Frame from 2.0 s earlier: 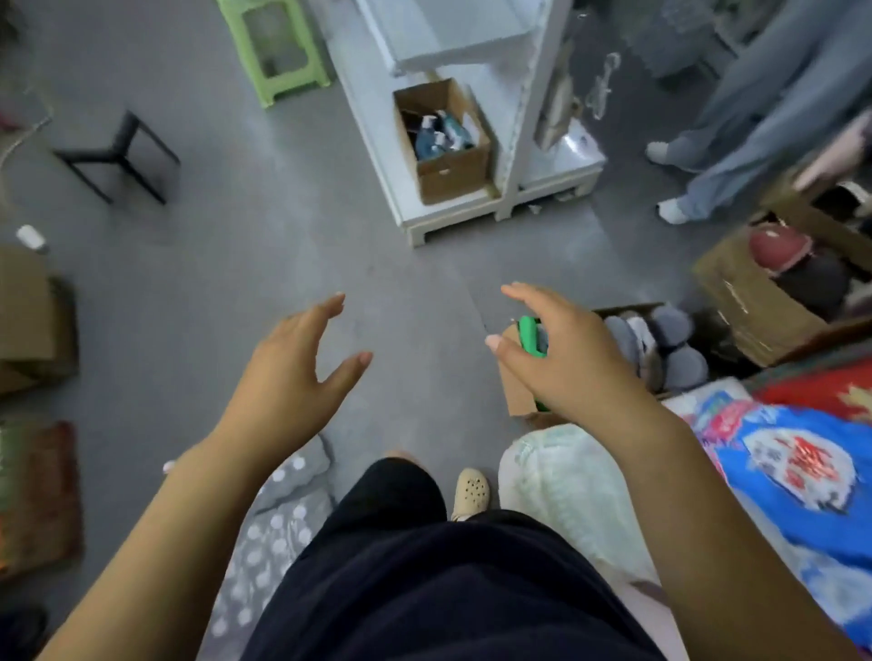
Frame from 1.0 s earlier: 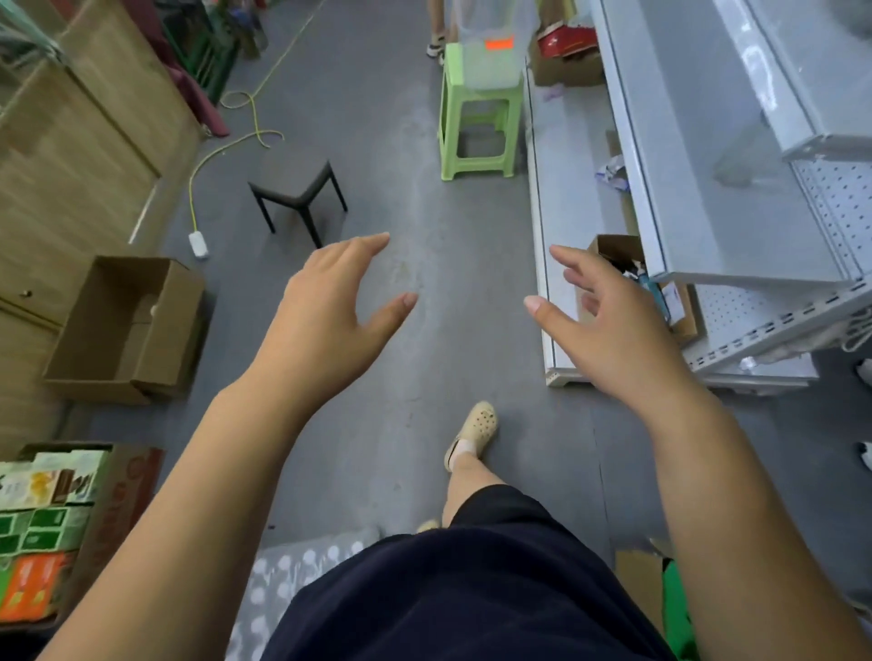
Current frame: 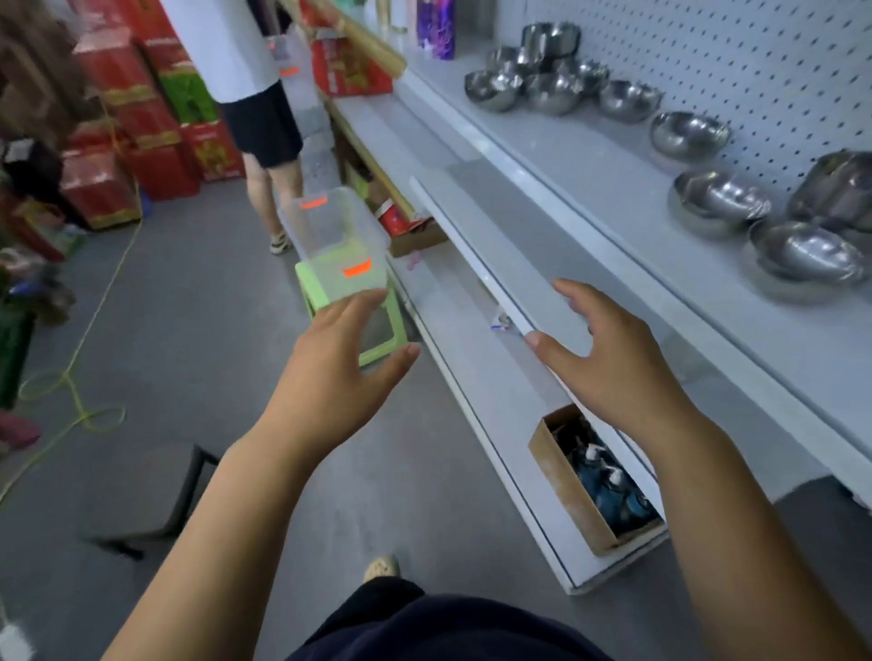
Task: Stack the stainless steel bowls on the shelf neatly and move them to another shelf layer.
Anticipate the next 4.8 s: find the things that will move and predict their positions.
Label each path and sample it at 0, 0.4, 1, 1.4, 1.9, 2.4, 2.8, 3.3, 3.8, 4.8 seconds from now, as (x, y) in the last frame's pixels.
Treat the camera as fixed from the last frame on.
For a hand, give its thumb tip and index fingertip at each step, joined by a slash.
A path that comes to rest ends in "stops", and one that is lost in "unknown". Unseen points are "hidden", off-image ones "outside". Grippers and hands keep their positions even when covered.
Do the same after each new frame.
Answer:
small stainless steel bowl: (492, 90) (492, 90) (492, 90) (492, 90) (495, 101) (498, 106) (486, 121) (489, 124) (486, 115) (486, 115)
small stainless steel bowl: (552, 93) (552, 93) (552, 93) (552, 93) (548, 88) (540, 66) (507, 78) (501, 85) (497, 78) (497, 79)
small stainless steel bowl: (628, 99) (628, 99) (628, 99) (628, 99) (628, 99) (628, 99) (628, 99) (628, 99) (628, 99) (603, 72)
left hand: (413, 344)/(386, 288) (402, 247)/(395, 209) (442, 120)/(433, 102) (464, 73)/(456, 64) (476, 48)/(485, 61) (473, 52)/(492, 70) (472, 55)/(495, 70) (470, 59)/(490, 70) (480, 70)/(492, 56) (482, 82)/(491, 55)
right hand: (535, 329)/(553, 272) (483, 271)/(512, 233) (498, 132)/(519, 109) (521, 93)/(548, 82) (532, 89)/(548, 97) (522, 64)/(541, 89) (497, 74)/(520, 80) (499, 77)/(531, 70) (567, 90)/(601, 87) (578, 75)/(590, 75)

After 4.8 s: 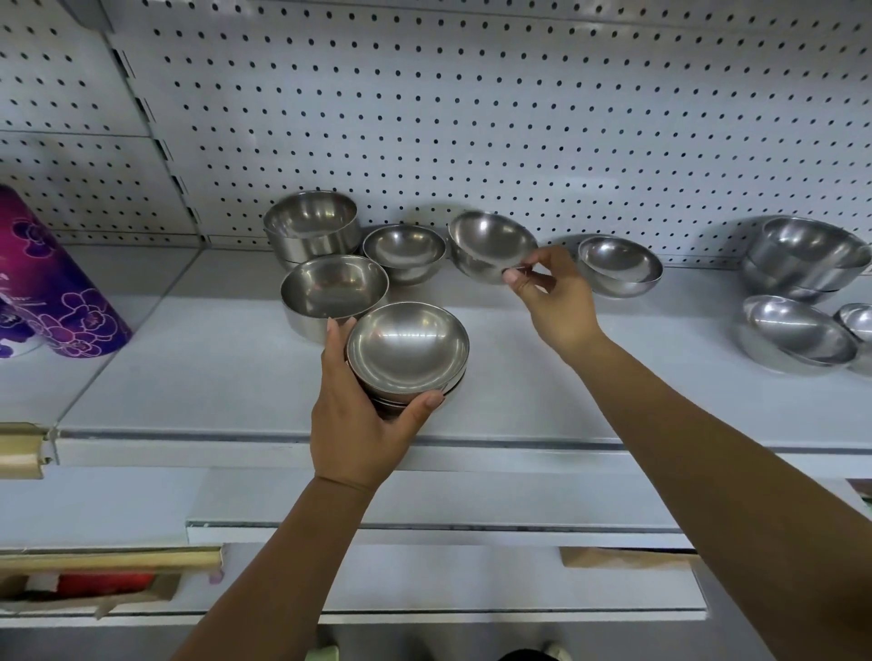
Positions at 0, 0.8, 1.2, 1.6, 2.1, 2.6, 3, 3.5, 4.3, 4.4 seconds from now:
small stainless steel bowl: (407, 401) (416, 404) (421, 406) (499, 377) (550, 368) (558, 367) (561, 366) (560, 371) (599, 375) (619, 372)
small stainless steel bowl: (407, 350) (413, 388) (421, 390) (504, 362) (559, 354) (568, 353) (570, 351) (567, 358) (608, 362) (629, 360)
small stainless steel bowl: (492, 245) (408, 336) (412, 336) (492, 316) (540, 309) (545, 309) (547, 308) (552, 341) (600, 348) (622, 348)
small stainless steel bowl: (619, 266) (619, 266) (619, 266) (619, 266) (619, 266) (619, 260) (608, 228) (568, 279) (600, 295) (623, 294)
left hand: (438, 388)/(342, 319) (404, 372)/(337, 315) (422, 380)/(363, 325) (522, 361)/(453, 308) (569, 354)/(500, 302) (569, 350)/(506, 302) (569, 348)/(509, 302) (559, 344)/(503, 303) (618, 343)/(555, 289) (636, 343)/(576, 285)
right hand: (508, 273)/(525, 267) (457, 363)/(462, 339) (465, 373)/(465, 315) (545, 346)/(541, 299) (608, 300)/(608, 279) (612, 292)/(628, 289) (630, 269)/(634, 249) (609, 316)/(586, 273) (669, 320)/(668, 263) (697, 323)/(696, 277)

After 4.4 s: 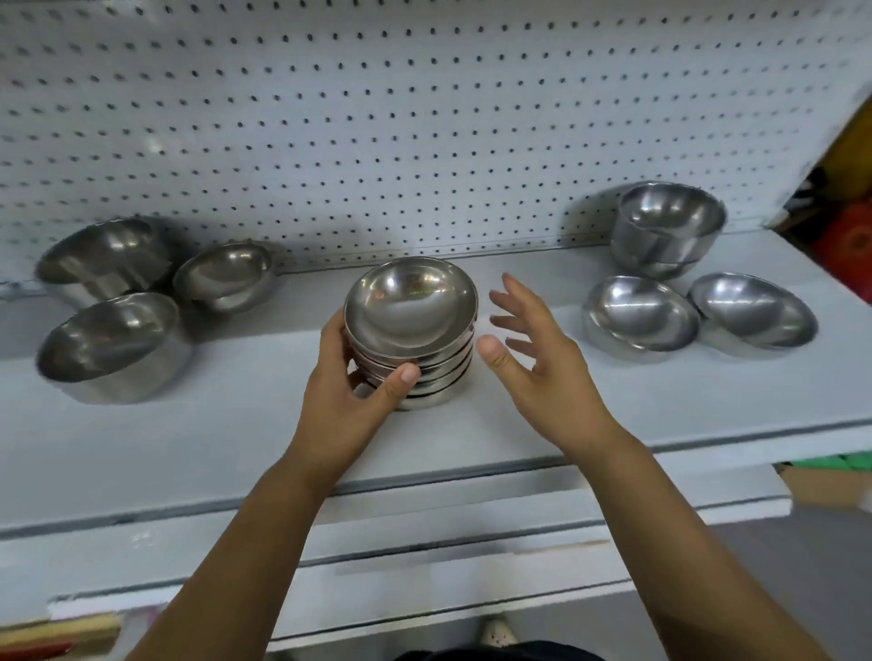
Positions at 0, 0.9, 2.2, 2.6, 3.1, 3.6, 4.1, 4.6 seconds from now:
small stainless steel bowl: (422, 398) (424, 393) (407, 396) (401, 396) (411, 391) (417, 396) (513, 487) outside
small stainless steel bowl: (422, 386) (427, 379) (410, 380) (406, 381) (414, 377) (420, 384) (521, 472) outside
small stainless steel bowl: (420, 371) (428, 364) (414, 364) (410, 364) (418, 363) (424, 368) (531, 453) outside
small stainless steel bowl: (410, 311) (430, 307) (418, 346) (416, 347) (425, 347) (430, 350) (541, 431) outside
small stainless steel bowl: (640, 318) (622, 299) (431, 293) (429, 292) (436, 289) (443, 295) (572, 361) outside
left hand: (412, 371)/(370, 303) (421, 357)/(394, 289) (401, 340)/(389, 293) (389, 343)/(368, 274) (418, 343)/(395, 222) (408, 350)/(406, 232) (521, 427)/(537, 303) outside
right hand: (481, 338)/(501, 278) (612, 333)/(631, 342) (461, 334)/(480, 285) (449, 374)/(527, 297) (393, 402)/(491, 313) (396, 405)/(490, 322) (502, 492)/(618, 398) outside

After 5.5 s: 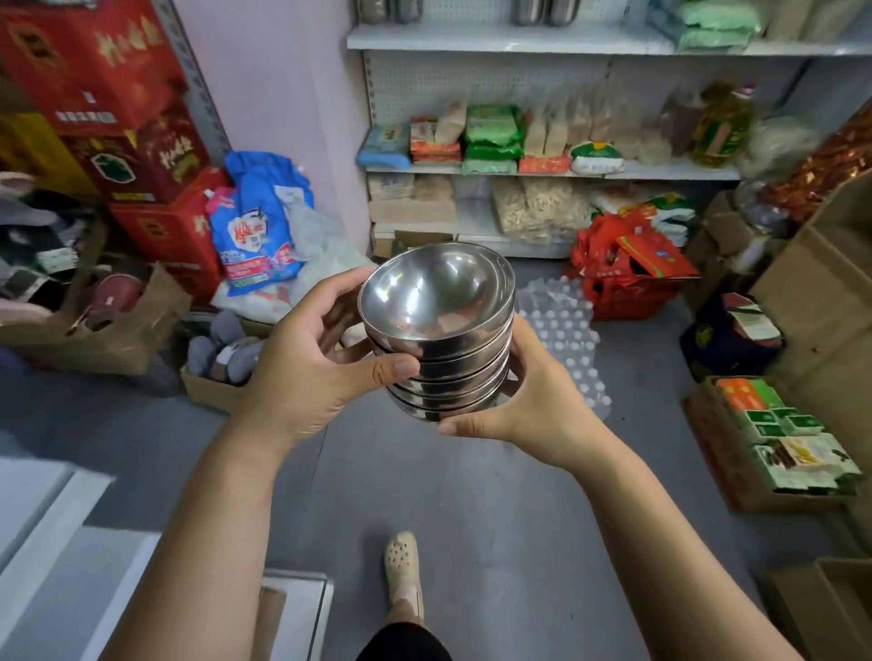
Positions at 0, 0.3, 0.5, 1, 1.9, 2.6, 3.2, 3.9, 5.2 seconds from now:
small stainless steel bowl: (444, 412) (418, 244) (419, 203) (460, 135) (468, 47) (446, 19) (453, 5) (447, 8) (446, 2)
small stainless steel bowl: (444, 399) (419, 234) (419, 195) (461, 129) (469, 43) (446, 16) (453, 2) (447, 5) outside
small stainless steel bowl: (443, 386) (419, 222) (420, 184) (462, 121) (469, 38) (446, 11) outside (447, 1) outside
small stainless steel bowl: (441, 368) (419, 208) (420, 171) (462, 111) (470, 31) (447, 5) outside outside outside
small stainless steel bowl: (436, 300) (418, 151) (421, 121) (464, 74) (472, 4) outside outside outside outside
left hand: (405, 354)/(381, 266) (398, 199)/(381, 140) (402, 159)/(391, 111) (452, 100)/(445, 66) (463, 18)/outside outside outside outside (429, 21)/(418, 19)
right hand: (441, 415)/(473, 301) (415, 260)/(449, 190) (414, 220)/(450, 162) (461, 141)/(484, 102) (466, 63)/(484, 35) (445, 33)/(455, 12) (446, 17)/(457, 2) (441, 23)/(450, 9) (446, 29)/(451, 20)

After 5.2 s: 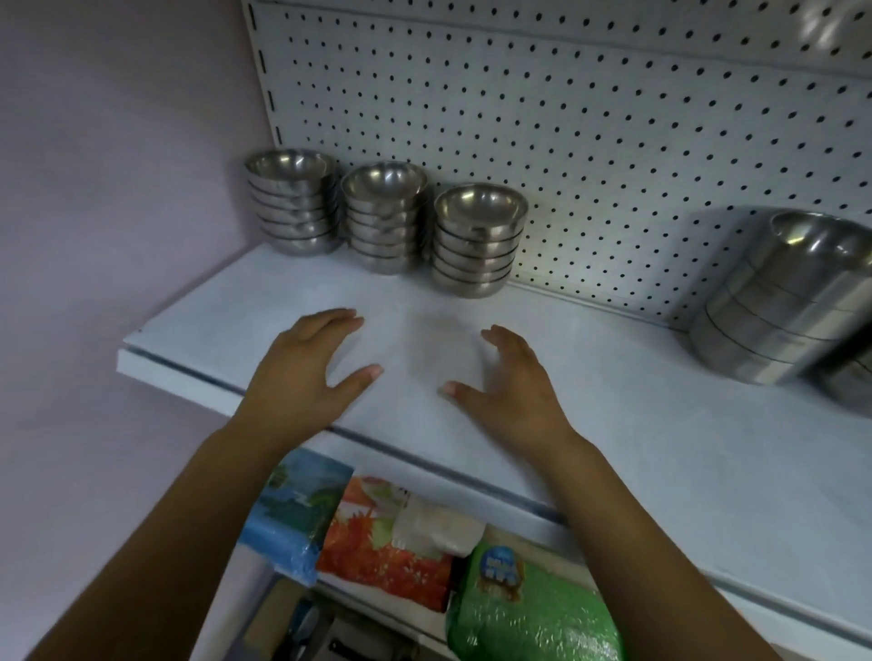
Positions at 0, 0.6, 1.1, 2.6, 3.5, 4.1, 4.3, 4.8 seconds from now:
left hand: (372, 375)/(353, 329) outside unknown
right hand: (440, 388)/(480, 330) outside unknown

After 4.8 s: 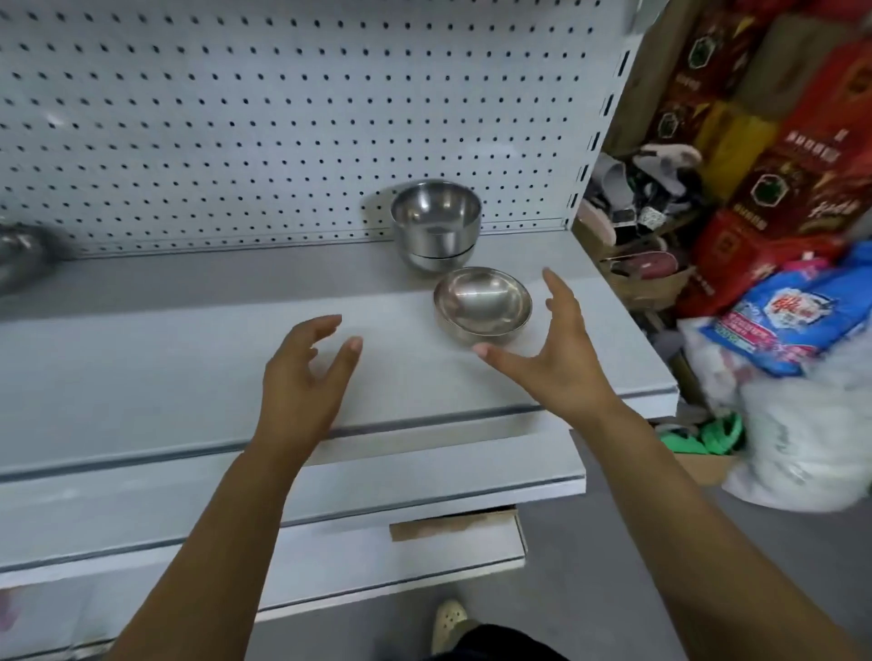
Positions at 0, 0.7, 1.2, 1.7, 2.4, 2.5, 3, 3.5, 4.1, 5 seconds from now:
small stainless steel bowl: (481, 304) (378, 331) (368, 333) (369, 332) (373, 329) (373, 328) (377, 329) (374, 329) (363, 327) (372, 357)
large straight-sided steel bowl: (436, 218) (436, 218) (436, 218) (438, 217) (502, 195) (525, 207) (517, 234) stops
small stainless steel bowl: (436, 259) (436, 259) (436, 259) (436, 259) (436, 259) (436, 259) (436, 259) (436, 259) (427, 239) (359, 302)
left hand: (352, 343)/(339, 322) (290, 330)/(303, 323) (330, 332)/(330, 317) (387, 377)/(337, 315) (392, 370)/(339, 309) (391, 370)/(339, 309) (395, 377)/(344, 312) (393, 374)/(339, 313) (386, 367)/(325, 308) (344, 338)/(315, 303)
right hand: (474, 351)/(542, 269) (378, 388)/(416, 278) (414, 307)/(425, 248) (442, 239)/(454, 237) (507, 223)/(519, 222) (523, 229)/(534, 228) (514, 252)/(528, 246) (468, 274)/(500, 241) (430, 273)/(446, 267) (392, 334)/(391, 303)

